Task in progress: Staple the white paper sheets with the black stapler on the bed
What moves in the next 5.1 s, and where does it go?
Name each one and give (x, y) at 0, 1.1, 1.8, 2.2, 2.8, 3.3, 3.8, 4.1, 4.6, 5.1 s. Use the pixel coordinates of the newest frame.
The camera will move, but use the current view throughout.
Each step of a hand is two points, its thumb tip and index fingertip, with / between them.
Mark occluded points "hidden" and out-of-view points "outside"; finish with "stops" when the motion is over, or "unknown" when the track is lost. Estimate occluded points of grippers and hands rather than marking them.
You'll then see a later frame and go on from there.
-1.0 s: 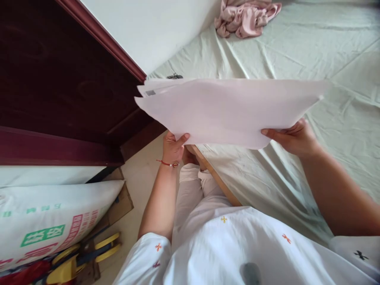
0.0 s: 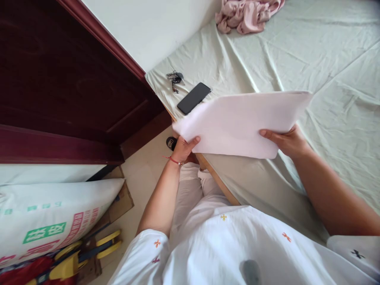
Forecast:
stack of white paper sheets: (239, 125) (252, 136) (249, 130) (249, 136) (254, 156) stops
left hand: (199, 138)/(198, 137) (209, 146)/(206, 142) (207, 139)/(203, 153) (213, 144)/(203, 161) (224, 150)/(211, 162) (214, 142)/(212, 137) unknown
right hand: (260, 134)/(262, 125) (275, 140)/(277, 129) (273, 133)/(274, 130) (288, 130)/(301, 104) (265, 129)/(265, 133) (268, 130)/(269, 133) (269, 130)/(271, 132) (270, 130)/(271, 133) (271, 130)/(273, 132) (274, 133)/(275, 135)

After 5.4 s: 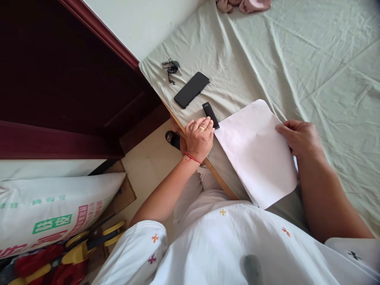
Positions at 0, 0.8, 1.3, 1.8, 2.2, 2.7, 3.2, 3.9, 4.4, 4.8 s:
left hand: (213, 128)/(216, 123) (210, 141)/(212, 142) (210, 142)/(211, 143) (209, 142)/(210, 142) (211, 143)/(213, 143) (212, 145)/(220, 144) (211, 144)/(218, 146) (208, 144)/(211, 140) (206, 137)/(208, 141) (234, 154)/(225, 159)
right hand: (277, 128)/(277, 131) (275, 129)/(275, 133) (275, 131)/(275, 133) (274, 133)/(273, 136) (274, 136)/(274, 137) (275, 136)/(277, 138) (274, 135)/(276, 139) (276, 133)/(277, 137) (281, 132)/(282, 136) (276, 142)/(276, 145)

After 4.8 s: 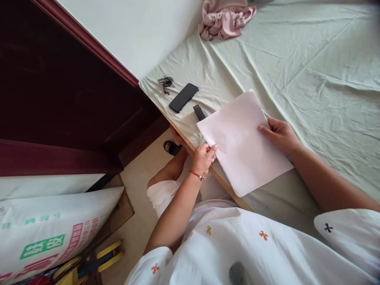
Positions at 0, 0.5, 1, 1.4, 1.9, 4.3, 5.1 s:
stack of white paper sheets: (245, 142) (250, 152) (249, 151) (251, 148) (254, 149) (249, 148) (248, 152)
left hand: (222, 142)/(216, 150) (213, 146)/(215, 151) (212, 145)/(209, 151) (210, 144)/(207, 150) (211, 145)/(199, 144) unknown
right hand: (257, 129)/(259, 133) (259, 135)/(258, 134) (262, 132)/(261, 128) (263, 131)/(263, 127) (264, 131)/(264, 129) (267, 129)/(280, 133) (267, 128)/(269, 132)

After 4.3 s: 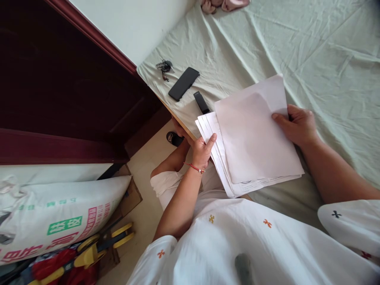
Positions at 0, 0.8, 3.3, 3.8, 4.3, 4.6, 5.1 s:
stack of white paper sheets: (252, 139) (252, 142) (250, 107) (250, 113) (252, 95) (248, 80) (243, 85)
right hand: (274, 117)/(288, 122) (273, 116)/(275, 122) (269, 118)/(269, 98) (265, 120)/(264, 109) (263, 114)/(261, 96) (268, 106)/(267, 79) (272, 93)/(271, 82)

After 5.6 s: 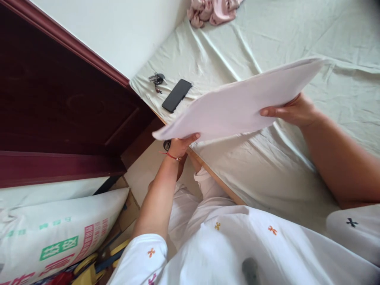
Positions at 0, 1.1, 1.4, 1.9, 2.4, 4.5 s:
stack of white paper sheets: (240, 105) (241, 130) (247, 142) (247, 143) (244, 139) (248, 143)
right hand: (260, 116)/(257, 96) (263, 109)/(278, 66) (247, 114)/(249, 113) (253, 113)/(254, 118) stops

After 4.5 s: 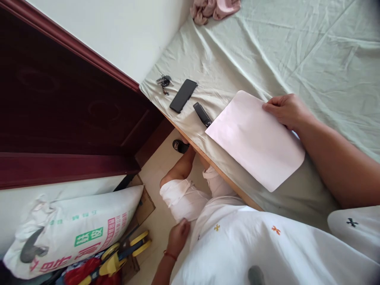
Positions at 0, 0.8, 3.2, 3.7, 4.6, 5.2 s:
left hand: (191, 225)/(189, 233) (178, 207)/(178, 207) unknown

